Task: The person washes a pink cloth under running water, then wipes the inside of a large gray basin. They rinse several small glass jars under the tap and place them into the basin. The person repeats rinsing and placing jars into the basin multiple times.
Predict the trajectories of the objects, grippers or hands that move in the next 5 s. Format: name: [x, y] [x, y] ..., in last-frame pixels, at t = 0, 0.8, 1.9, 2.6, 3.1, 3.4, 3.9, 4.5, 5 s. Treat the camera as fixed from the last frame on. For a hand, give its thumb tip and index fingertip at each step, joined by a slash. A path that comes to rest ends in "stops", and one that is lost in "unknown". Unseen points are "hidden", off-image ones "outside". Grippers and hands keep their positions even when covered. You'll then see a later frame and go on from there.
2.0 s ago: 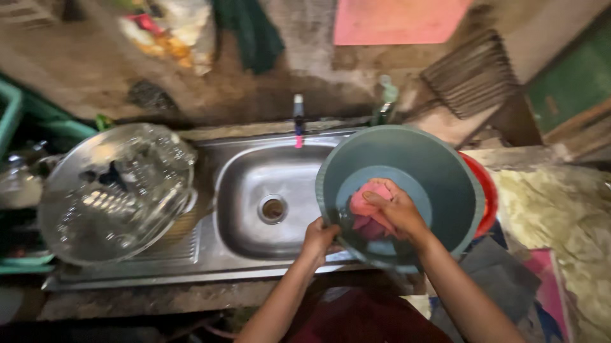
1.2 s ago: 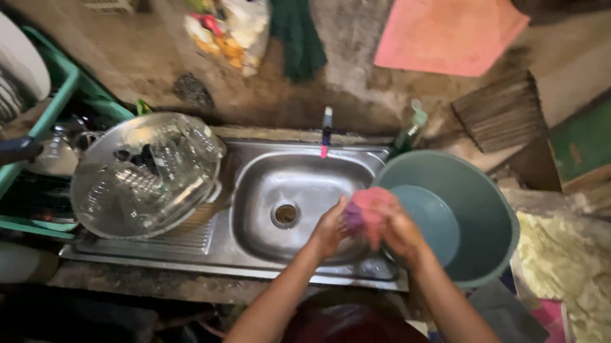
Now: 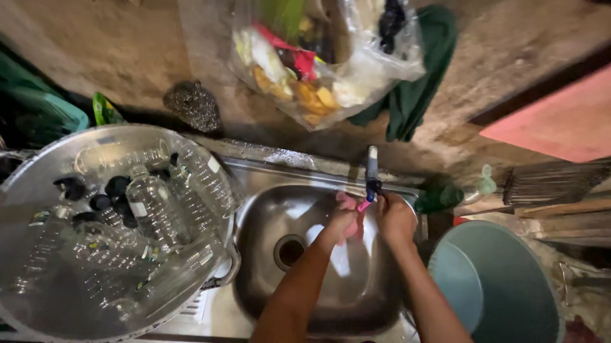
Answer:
left hand: [359, 212]/[356, 204] [350, 199]/[352, 206] [355, 200]/[352, 204] [348, 218]/[345, 216] [351, 200]/[353, 207] [354, 196]/[355, 203] [348, 210]/[348, 215] [349, 198]/[353, 203] [344, 196]/[351, 204]
right hand: [383, 199]/[385, 197] [346, 205]/[345, 204] [348, 198]/[349, 200] [371, 201]/[364, 198] [351, 205]/[351, 209] [354, 201]/[356, 199] [382, 198]/[375, 194] [359, 201]/[356, 209] [359, 203]/[356, 197]

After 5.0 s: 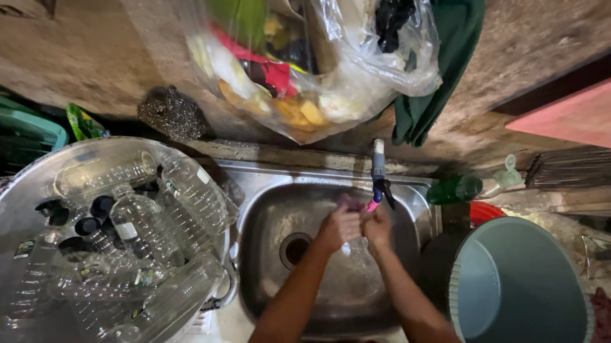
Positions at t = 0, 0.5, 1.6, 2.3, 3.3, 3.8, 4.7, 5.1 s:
pink and purple cloth: [353, 212] [353, 234] [357, 228] [357, 232] [356, 223] [343, 234] [359, 223] [357, 253]
left hand: [351, 204]/[358, 212] [348, 207]/[362, 214] [364, 223]/[368, 227] [354, 229]/[355, 218] [351, 206]/[359, 213] [358, 221]/[361, 223] [362, 210]/[372, 212] [359, 250]/[367, 247]
right hand: [367, 210]/[364, 204] [361, 209]/[360, 218] [368, 215]/[367, 208] [363, 223]/[362, 216] [368, 214]/[371, 206] [336, 235]/[340, 227] [384, 211]/[394, 204] [411, 197]/[411, 192]

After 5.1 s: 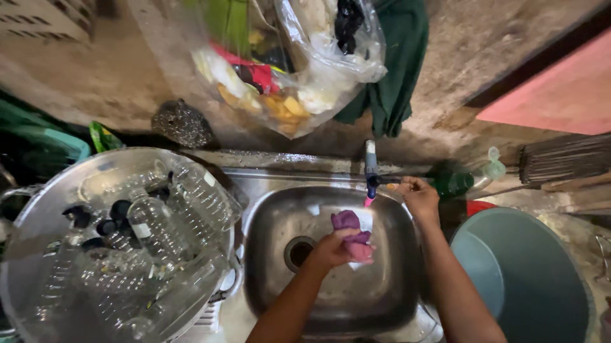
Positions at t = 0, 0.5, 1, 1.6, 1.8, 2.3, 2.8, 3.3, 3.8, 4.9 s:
pink and purple cloth: [353, 236] [386, 287] [368, 255] [384, 322] outside [385, 315] [358, 274] [360, 254] [314, 201] [191, 195]
black tap handle: [386, 180] [373, 188] stops
clear plastic bag of food scraps: [284, 57] [284, 57] [284, 57] [284, 57] [284, 57] [284, 57] [284, 57] [284, 57] [251, 66] [274, 39]
left hand: [355, 233]/[362, 231] [394, 279]/[403, 291] [393, 276]/[385, 266] [396, 317]/[403, 307] outside [405, 324]/[400, 319] [382, 287]/[369, 272] [374, 268]/[354, 246] [346, 218]/[331, 204] [244, 206]/[205, 184]
right hand: [402, 184]/[403, 180] [395, 273]/[382, 248] [349, 240]/[367, 246] [435, 291]/[372, 258] outside [366, 306]/[392, 317] [345, 268]/[357, 265] [343, 196]/[345, 194] [341, 85]/[347, 71] outside

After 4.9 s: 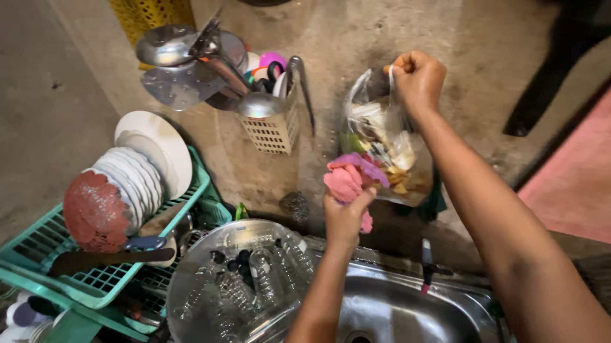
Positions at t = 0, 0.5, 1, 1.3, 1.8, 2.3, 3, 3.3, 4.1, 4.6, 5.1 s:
pink and purple cloth: [351, 183] [351, 188] [372, 257] [393, 298] [398, 304] [396, 302] [399, 308] [442, 320] outside outside outside
black tap handle: [439, 270] [439, 270] [439, 270] [444, 283] [445, 291] [445, 291] [448, 278] [456, 275] stops
left hand: [371, 190]/[357, 180] [370, 198]/[359, 183] [389, 272]/[387, 263] [405, 310]/[399, 299] [408, 315]/[402, 305] [408, 313]/[401, 301] [412, 313]/[402, 302] [446, 323]/[436, 299] outside outside outside
right hand: [395, 67]/[396, 69] [375, 66]/[367, 60] [469, 227]/[468, 228] [449, 301]/[453, 280] [422, 298]/[421, 297] [442, 299]/[439, 300] [463, 280]/[466, 282] [457, 313]/[457, 299] outside outside outside

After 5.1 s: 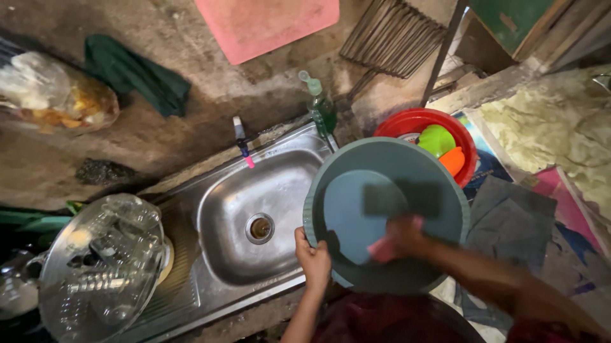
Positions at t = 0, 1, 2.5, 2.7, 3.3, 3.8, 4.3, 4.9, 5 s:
pink and purple cloth: [390, 244] [334, 148] [370, 133] [333, 141] [386, 155] [350, 265] [385, 185] [360, 169] [360, 175]
large gray basin: [386, 215] [388, 218] [382, 212] [387, 213] [363, 217] [369, 223] [368, 221] [364, 229] [363, 230]
left hand: [322, 241]/[315, 232] [328, 241]/[309, 206] [325, 218]/[314, 212] [319, 206]/[308, 179] [305, 216]/[300, 193] [303, 222]/[298, 187] [300, 227]/[297, 187] [296, 231]/[296, 190] [296, 232]/[296, 191]
right hand: [389, 235]/[386, 229] [337, 154]/[329, 140] [379, 119]/[378, 114] [342, 141]/[338, 130] [389, 163]/[388, 162] [366, 266]/[366, 263] [390, 217]/[394, 217] [348, 165]/[342, 161] [349, 167]/[344, 163]

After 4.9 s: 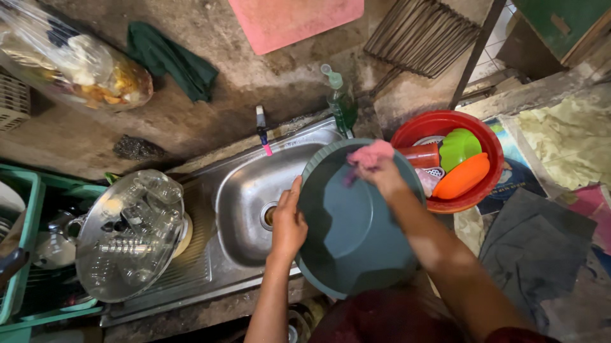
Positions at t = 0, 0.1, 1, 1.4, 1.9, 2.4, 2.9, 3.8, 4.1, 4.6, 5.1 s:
pink and purple cloth: [368, 158] [368, 164] [362, 224] [338, 191] [333, 265] [374, 254] [399, 197] [358, 209] [310, 210] [248, 250] [243, 280]
large gray basin: [360, 218] [360, 219] [363, 214] [365, 214] [362, 207] [360, 205] [379, 187] [392, 185] stops
left hand: [297, 215]/[298, 176] [297, 216]/[298, 176] [298, 212]/[300, 171] [301, 212]/[301, 172] [299, 210]/[296, 171] [296, 212]/[289, 175] [312, 213]/[293, 192] [337, 211]/[334, 198] [291, 226]/[291, 220] [248, 248]/[255, 236] [220, 283]/[215, 283]
right hand: [356, 153]/[351, 148] [357, 155]/[353, 151] [353, 227]/[357, 230] [334, 181]/[331, 179] [345, 273]/[331, 266] [380, 252]/[375, 251] [397, 183]/[381, 194] [363, 211]/[348, 200] [323, 191]/[311, 181] [241, 254]/[224, 237] [245, 272]/[249, 264]

